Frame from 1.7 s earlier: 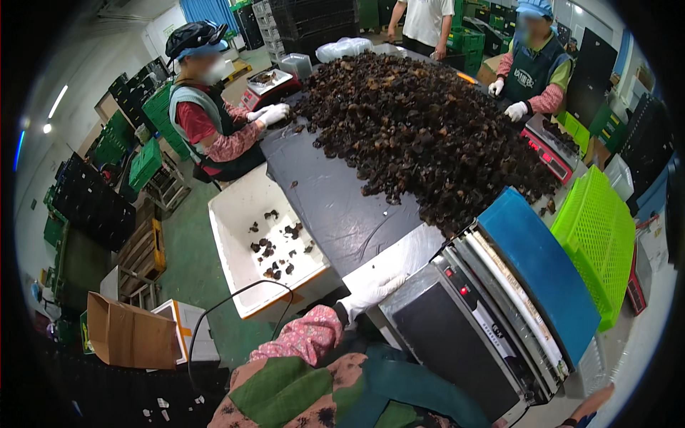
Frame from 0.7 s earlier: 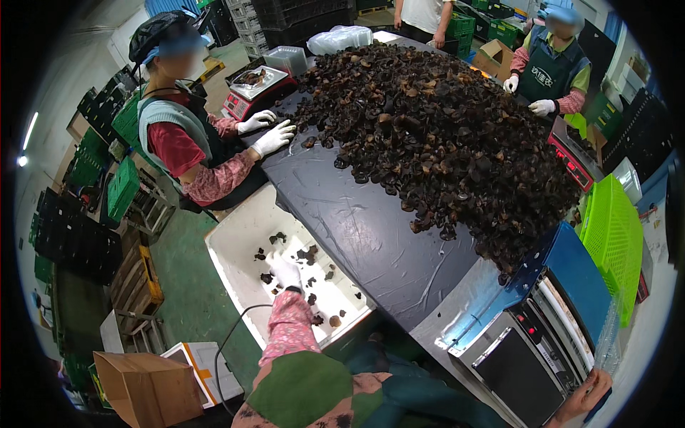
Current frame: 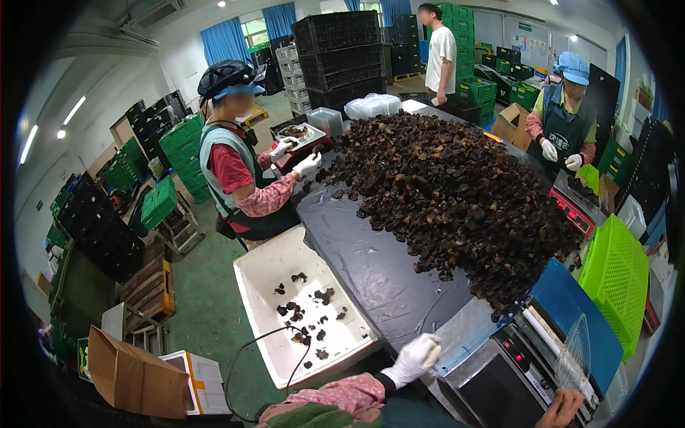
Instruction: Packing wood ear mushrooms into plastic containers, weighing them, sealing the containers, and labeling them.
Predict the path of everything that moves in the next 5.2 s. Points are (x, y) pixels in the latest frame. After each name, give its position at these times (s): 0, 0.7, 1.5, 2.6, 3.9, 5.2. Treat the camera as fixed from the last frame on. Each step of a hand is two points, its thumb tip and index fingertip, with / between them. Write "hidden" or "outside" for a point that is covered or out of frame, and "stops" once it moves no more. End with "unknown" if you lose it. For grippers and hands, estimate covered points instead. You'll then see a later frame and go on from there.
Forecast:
clear plastic container: (575, 353) (562, 350) (453, 349) (419, 337) (412, 332) (412, 332)
left hand: (435, 347)/(435, 343) (455, 364)/(460, 352) (412, 341)/(422, 328) (395, 316)/(398, 300) (390, 290)/(393, 278) (406, 279)/(403, 275)
right hand: (564, 389)/(565, 388) (549, 385)/(554, 380) (471, 380)/(477, 376) (450, 368)/(454, 356) (431, 288)/(436, 265) (425, 271)/(426, 269)

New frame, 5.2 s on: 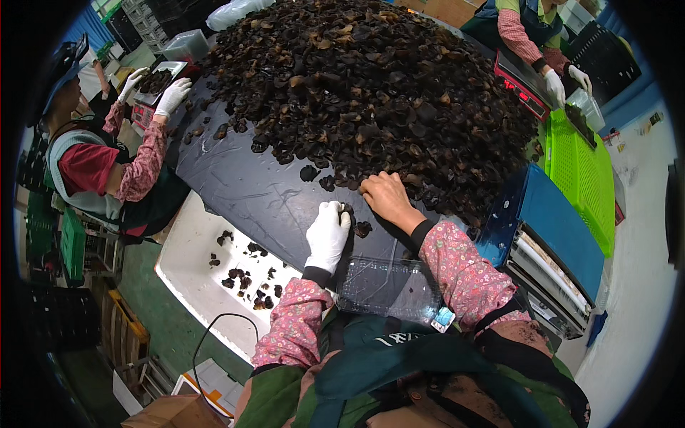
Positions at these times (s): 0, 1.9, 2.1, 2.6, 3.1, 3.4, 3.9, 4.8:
right hand: (365, 196)/(366, 192) (376, 187)/(380, 185) (369, 185)/(373, 179) (368, 177)/(373, 176) (294, 264)/(295, 260) (303, 254)/(307, 249) (300, 250)/(309, 250) (299, 258)/(317, 254)

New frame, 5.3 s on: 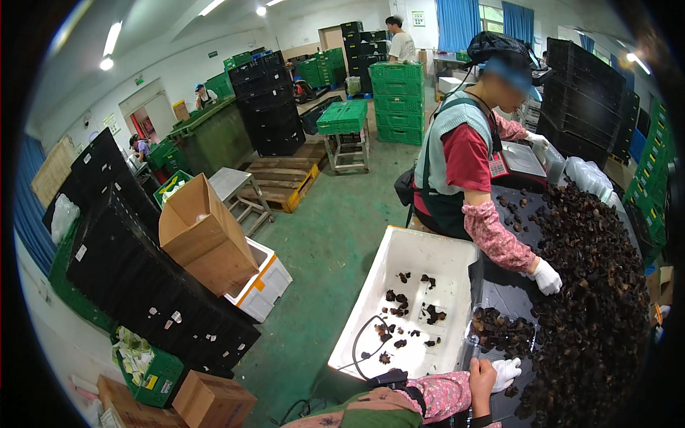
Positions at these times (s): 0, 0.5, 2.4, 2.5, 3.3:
right hand: (474, 359)/(476, 370) (474, 358)/(476, 368) (507, 393)/(515, 388) (508, 394)/(515, 389) (530, 343)/(534, 343)

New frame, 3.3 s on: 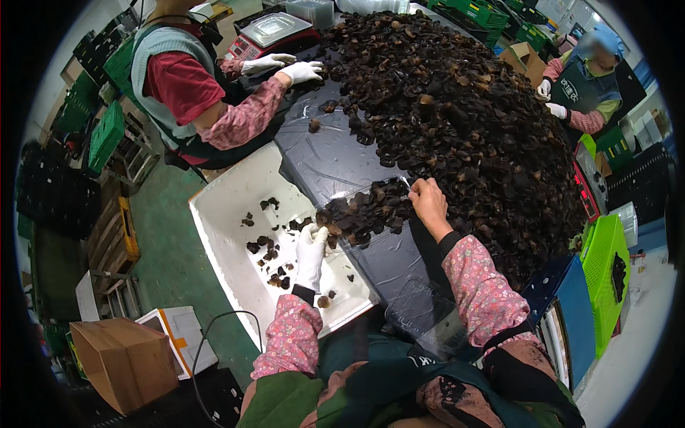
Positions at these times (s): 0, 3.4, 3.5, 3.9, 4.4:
clear plastic container: (426, 319) (436, 298) (431, 302) (431, 301) (424, 278)
clear container full of mushrooms: (366, 212) hidden (577, 317) (579, 326) (580, 332)
left hand: (325, 229)/(322, 225) (420, 316)/(429, 304) (419, 319)/(428, 309) (419, 321)/(430, 312) (411, 295)/(423, 286)

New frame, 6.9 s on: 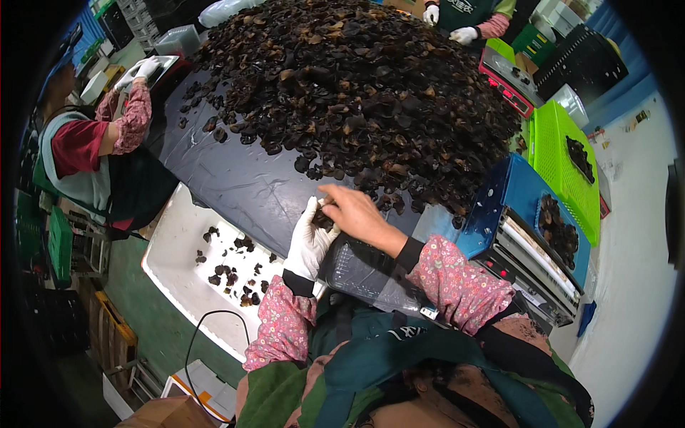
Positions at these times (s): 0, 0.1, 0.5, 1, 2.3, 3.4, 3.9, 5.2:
small bunch of dark mushroom scraps: (322, 217) (310, 219) (302, 213) (314, 219) (222, 256) hidden hidden hidden
handful of wood ear mushrooms: hidden hidden hidden hidden (327, 180) (322, 192) (323, 192) (277, 192)
left hand: (310, 200)/(323, 199) (302, 203)/(311, 202) (310, 207)/(306, 197) (315, 220)/(315, 209) (227, 239)/(229, 238) (316, 206)/(310, 192) (315, 193)/(309, 184) (290, 192)/(284, 187)
right hand: (328, 208)/(324, 191) (327, 191)/(324, 178) (319, 177)/(321, 170) (327, 184)/(322, 170) (280, 216)/(275, 202) (354, 178)/(344, 172) (362, 173)/(354, 165) (333, 203)/(335, 180)

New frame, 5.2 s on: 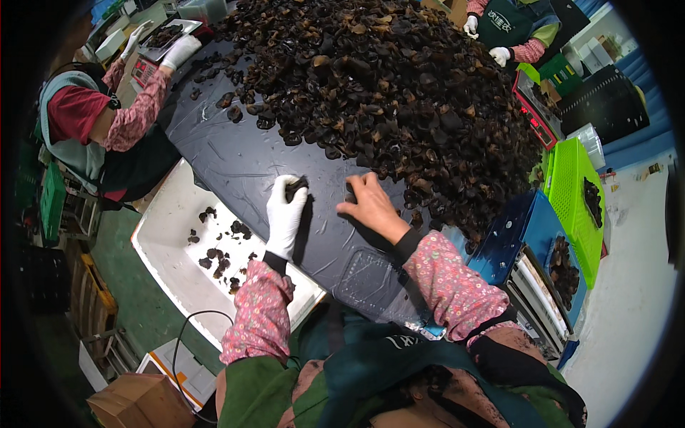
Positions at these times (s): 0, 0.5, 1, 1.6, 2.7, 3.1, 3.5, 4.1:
clear plastic container: (382, 289) (382, 289) (382, 289) (396, 293) (404, 298) (398, 294) (408, 298) (408, 298)
handful of wood ear mushrooms: (294, 189) (341, 239) (398, 286) (401, 297) (401, 297) (401, 297) (401, 297) hidden
left hand: (305, 188)/(299, 182) (332, 225)/(326, 218) (376, 271)/(375, 257) (390, 299)/(391, 261) (370, 269)/(374, 248) (375, 285)/(380, 263) (378, 252)/(385, 239) (392, 208)/(391, 200)
right hand: (348, 206)/(354, 181) (357, 190)/(354, 188) (387, 286)/(385, 276) (392, 223)/(399, 202) (431, 225)/(428, 217) (413, 289)/(405, 272) (417, 217)/(415, 212) (331, 255)/(334, 219)

